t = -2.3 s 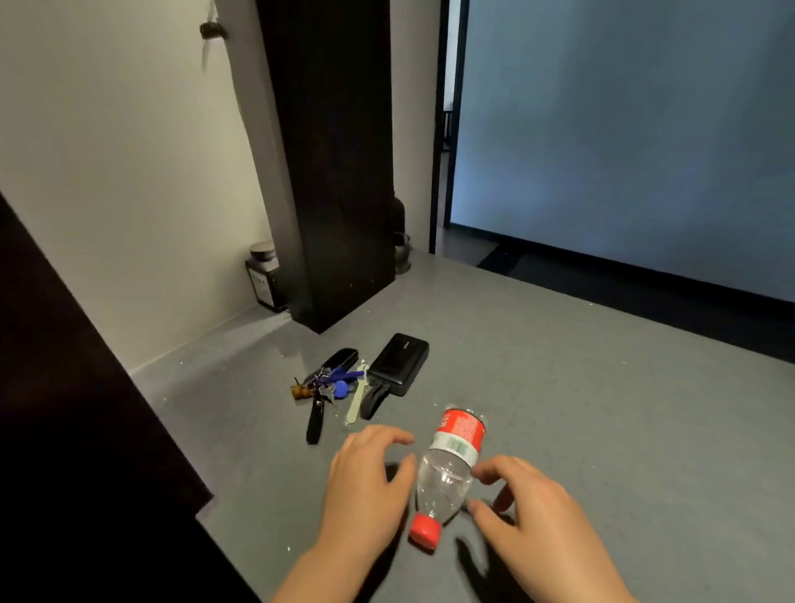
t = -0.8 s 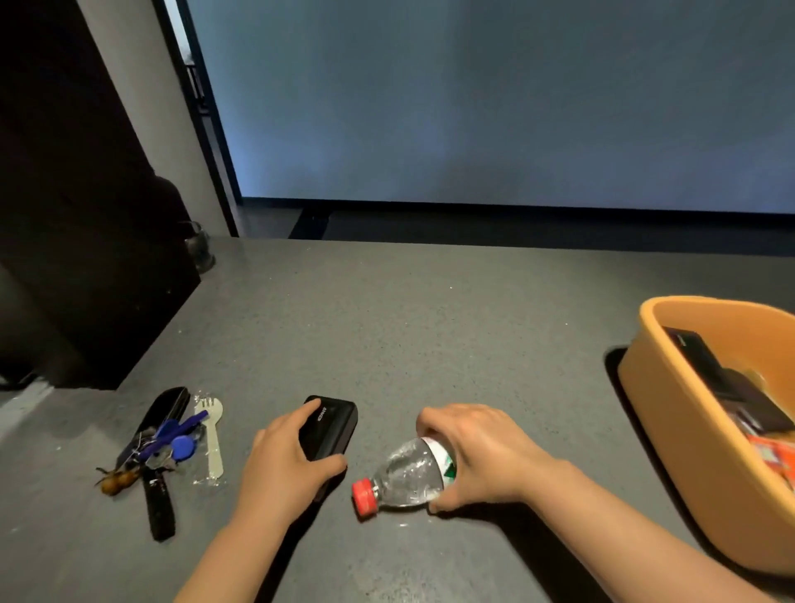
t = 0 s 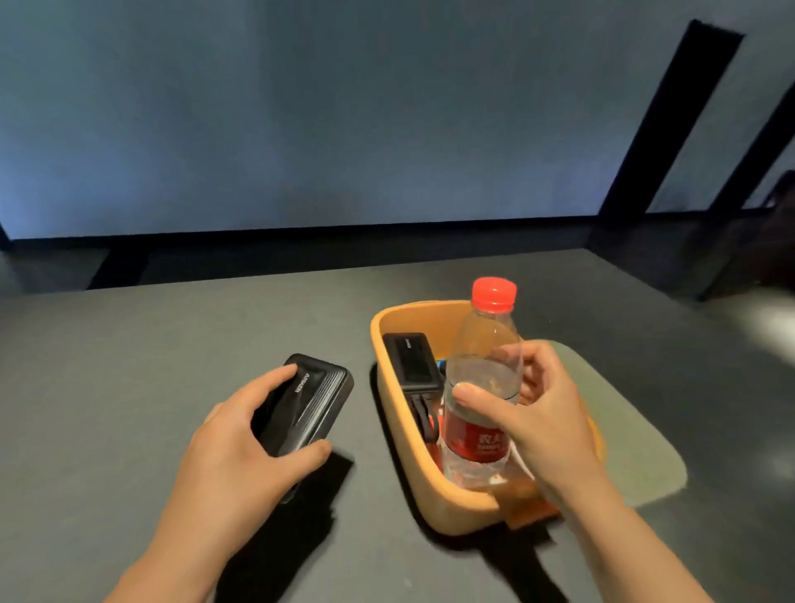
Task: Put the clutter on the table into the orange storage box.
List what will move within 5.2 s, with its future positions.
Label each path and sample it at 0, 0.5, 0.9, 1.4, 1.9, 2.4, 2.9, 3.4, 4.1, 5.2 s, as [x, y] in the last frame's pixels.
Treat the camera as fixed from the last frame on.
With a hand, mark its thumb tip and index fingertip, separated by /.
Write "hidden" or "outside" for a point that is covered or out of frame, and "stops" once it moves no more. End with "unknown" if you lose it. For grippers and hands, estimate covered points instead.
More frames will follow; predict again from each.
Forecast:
red-capped water bottle: [481, 392] [492, 455] [498, 440] stops
black power bank with strap: [302, 407] [403, 361] [483, 345] [487, 325] [491, 306] [461, 362] [463, 366] [471, 361] stops
left hand: [329, 453]/[299, 367] [418, 405]/[387, 330] [494, 386]/[464, 311] [493, 339]/[475, 318] [481, 338]/[460, 311] [434, 359]/[424, 334] [425, 368]/[415, 338] [179, 483]/[169, 453] outside outside
right hand: [452, 406]/[489, 359] [504, 488]/[472, 422] [504, 351]/[481, 351] [492, 312]/[478, 314] [472, 301]/[481, 300] [442, 364]/[468, 330] [442, 342]/[458, 343] [235, 449]/[232, 426] outside outside

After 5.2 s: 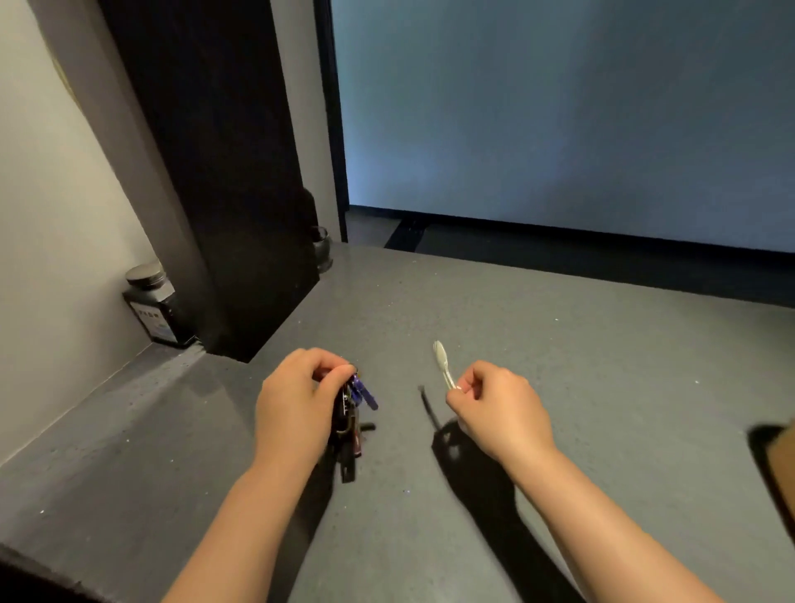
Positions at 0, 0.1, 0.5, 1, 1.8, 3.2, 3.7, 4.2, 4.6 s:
bunch of keys with blue fobs: [349, 410] [410, 409] outside outside outside [750, 436] stops
white plastic spork: [445, 368] [494, 364] outside outside outside [668, 390] stops
orange storage box: [784, 466] [784, 466] [784, 466] [784, 466] [784, 466] outside outside [794, 471] [753, 454]
left hand: [345, 366]/[351, 374] [395, 360]/[402, 367] outside outside outside outside [632, 397]/[649, 366] [664, 428]/[658, 372] outside
right hand: [458, 392]/[462, 396] [511, 393]/[516, 397] outside outside outside outside outside outside outside

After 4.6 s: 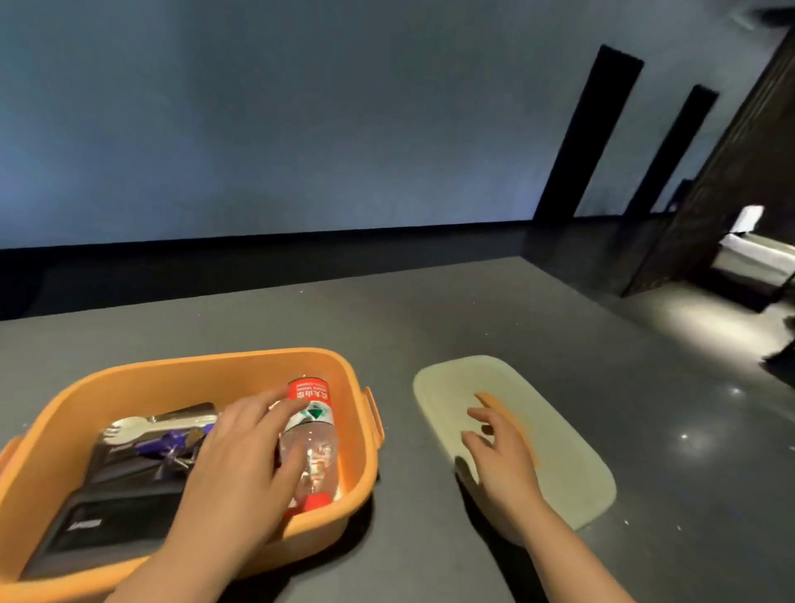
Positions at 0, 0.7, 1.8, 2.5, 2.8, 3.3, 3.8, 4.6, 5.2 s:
pale green lid with orange handle: [515, 438] [537, 430] [436, 386] [463, 369] [444, 321] [216, 442] [196, 452] [192, 455] [229, 450]
left hand: [309, 432]/[310, 394] [361, 430]/[361, 400] [354, 413]/[361, 384] [373, 401]/[380, 374] [252, 402]/[260, 366] [86, 486]/[90, 434] [270, 401]/[267, 357] [316, 424]/[315, 380] [51, 476]/outside
right hand: [464, 437]/[462, 415] [519, 407]/[515, 406] [464, 376]/[453, 373] [455, 345]/[451, 340] [434, 296]/[437, 276] [209, 409]/[207, 384] [284, 421]/[278, 388] [330, 433]/[348, 396] [109, 456]/[116, 409]

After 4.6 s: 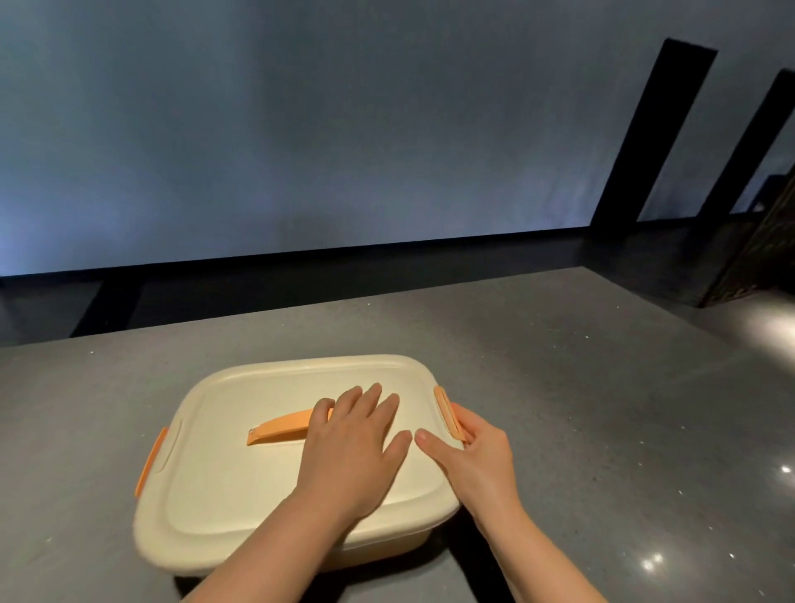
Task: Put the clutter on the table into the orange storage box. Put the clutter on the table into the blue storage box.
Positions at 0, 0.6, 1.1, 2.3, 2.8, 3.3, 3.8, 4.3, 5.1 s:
pale green lid with orange handle: [298, 450] [327, 448] [330, 447] [326, 445] [318, 447] [318, 447] hidden hidden hidden
left hand: [409, 428]/[400, 387] [194, 460]/[136, 430] [196, 457]/[161, 438] [195, 454]/[174, 429] [262, 457]/[245, 428] [557, 563]/[554, 504] unknown
right hand: [416, 437]/[431, 403] [239, 446]/[240, 406] [239, 446]/[240, 416] [292, 436]/[282, 405] [410, 419]/[403, 393] outside/[639, 536] unknown

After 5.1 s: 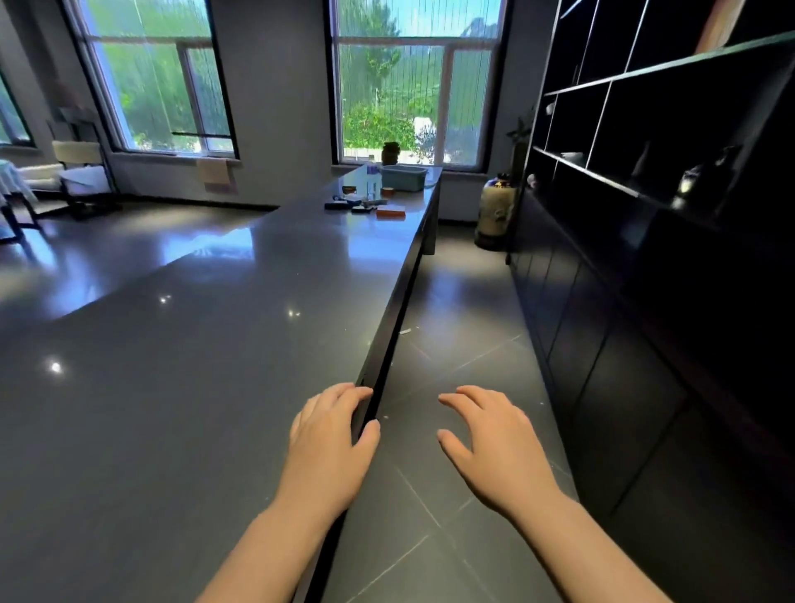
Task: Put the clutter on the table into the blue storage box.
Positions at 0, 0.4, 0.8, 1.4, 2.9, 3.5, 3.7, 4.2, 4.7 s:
red ribbon roll with white center: [388, 190] [388, 190] [388, 190] [388, 190] [388, 190] [391, 184] [389, 188] [397, 175] [402, 159]
left hand: [374, 415]/[372, 381] [428, 297]/[425, 281] [423, 246]/[420, 238] [441, 205]/[437, 203] [420, 182]/[416, 180] [400, 185]/[392, 182] [396, 188]/[384, 185] [399, 184]/[383, 179] [404, 177]/[393, 160]
right hand: [438, 429]/[437, 392] [474, 304]/[470, 287] [454, 250]/[452, 240] [458, 211]/[456, 204] [432, 180]/[428, 177] [409, 172]/[406, 168] [407, 172]/[404, 171] [403, 176]/[396, 170] [401, 168]/[393, 163]

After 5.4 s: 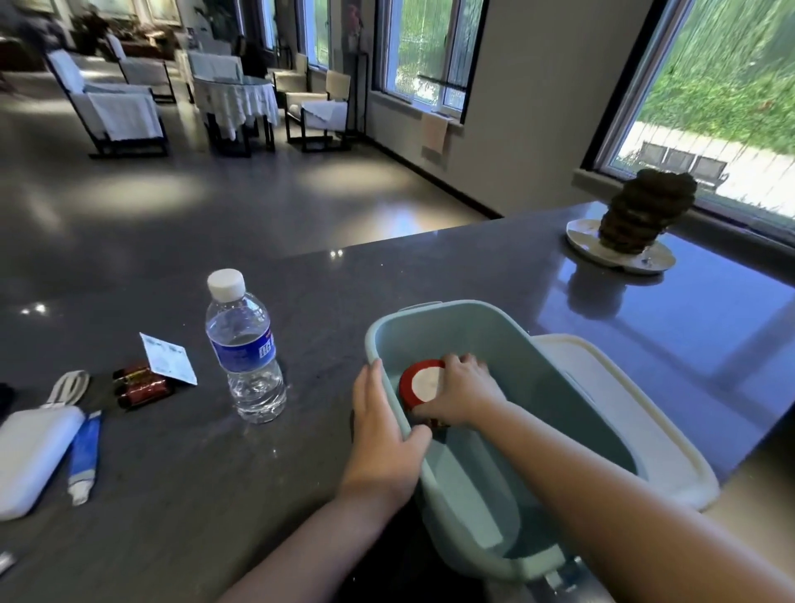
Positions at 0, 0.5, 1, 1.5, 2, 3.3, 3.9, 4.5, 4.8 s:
red ribbon roll with white center: [426, 387] [369, 428] [171, 556] stops
blue-labeled water bottle: [245, 349] [245, 349] [246, 351] [440, 325] [399, 452] [204, 468] stops
blue storage box: [497, 435] [427, 461] [420, 460] [437, 471] [384, 494] [267, 456] [227, 488] stops
black pocket WiFi device with label: outside outside outside outside outside outside outside outside [230, 415]
left hand: [421, 421]/[378, 354] [337, 473]/[302, 386] [335, 471]/[290, 405] [339, 501]/[325, 471] [314, 576]/[290, 531] outside outside outside outside
right hand: [409, 413]/[445, 365] [352, 437]/[381, 395] [198, 346]/[235, 298] [403, 265]/[434, 241] [332, 404]/[361, 366] outside/[280, 549] outside outside [79, 544]/[99, 426]

